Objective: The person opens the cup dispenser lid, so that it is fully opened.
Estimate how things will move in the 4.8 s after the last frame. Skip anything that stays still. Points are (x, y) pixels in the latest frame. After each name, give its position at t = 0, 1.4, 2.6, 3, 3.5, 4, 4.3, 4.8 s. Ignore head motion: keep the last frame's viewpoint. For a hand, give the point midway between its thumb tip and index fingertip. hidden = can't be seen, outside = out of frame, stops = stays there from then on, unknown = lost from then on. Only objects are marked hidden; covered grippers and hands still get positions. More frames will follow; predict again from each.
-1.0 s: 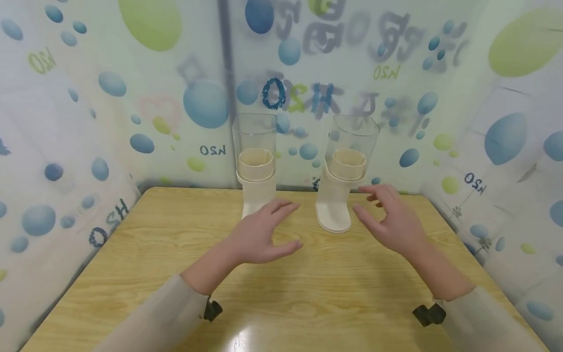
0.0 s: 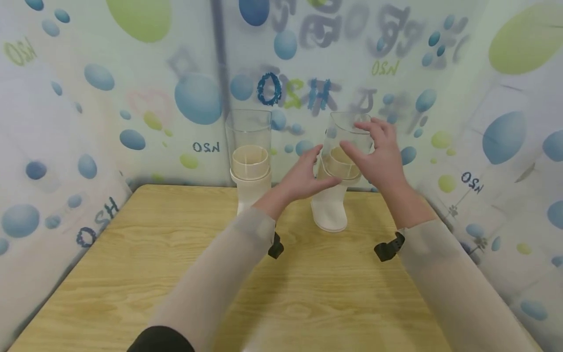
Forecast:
left hand: (327, 160) (335, 168) stops
right hand: (345, 134) (355, 142) (349, 134) stops

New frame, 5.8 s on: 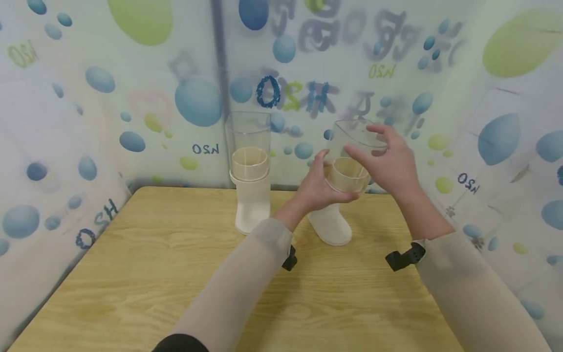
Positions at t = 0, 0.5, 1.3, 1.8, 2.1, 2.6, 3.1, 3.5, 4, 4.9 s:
clear plastic dispenser lid: (356, 153) (352, 152) (364, 148) (403, 143) (426, 154) (426, 185) (414, 209) (409, 205) (403, 199) (396, 196)
right hand: (352, 136) (348, 139) (364, 132) (403, 128) (426, 138) (427, 171) (415, 192) (408, 192) (402, 188) (394, 185)

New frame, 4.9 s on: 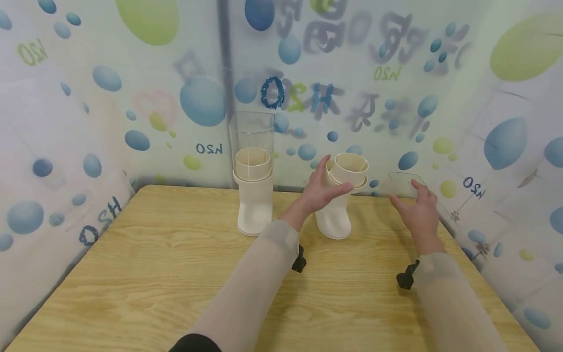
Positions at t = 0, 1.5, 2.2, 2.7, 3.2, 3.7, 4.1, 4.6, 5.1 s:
left hand: (335, 169) (261, 203) (223, 166) (232, 153) (244, 159) (245, 167) (248, 173) stops
right hand: (399, 188) (337, 185) (276, 150) (250, 140) (252, 143) (256, 146) (258, 145) (251, 136) (247, 136)

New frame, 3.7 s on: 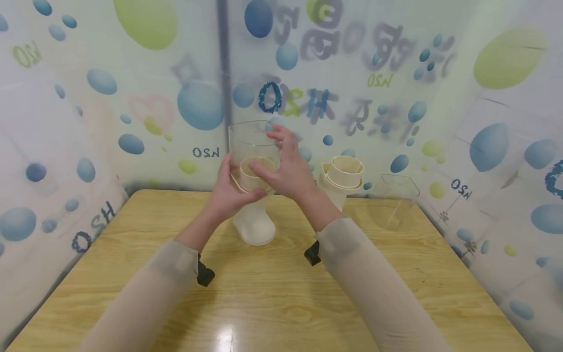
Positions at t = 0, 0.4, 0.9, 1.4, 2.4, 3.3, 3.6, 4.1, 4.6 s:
clear plastic dispenser lid: (253, 154) (256, 156) (255, 155) (255, 155) (257, 154) (256, 153) (262, 153) (281, 146) (298, 153)
right hand: (256, 149) (258, 148) (252, 139) (247, 139) (249, 139) (250, 141) (256, 138) (280, 131) (305, 140)

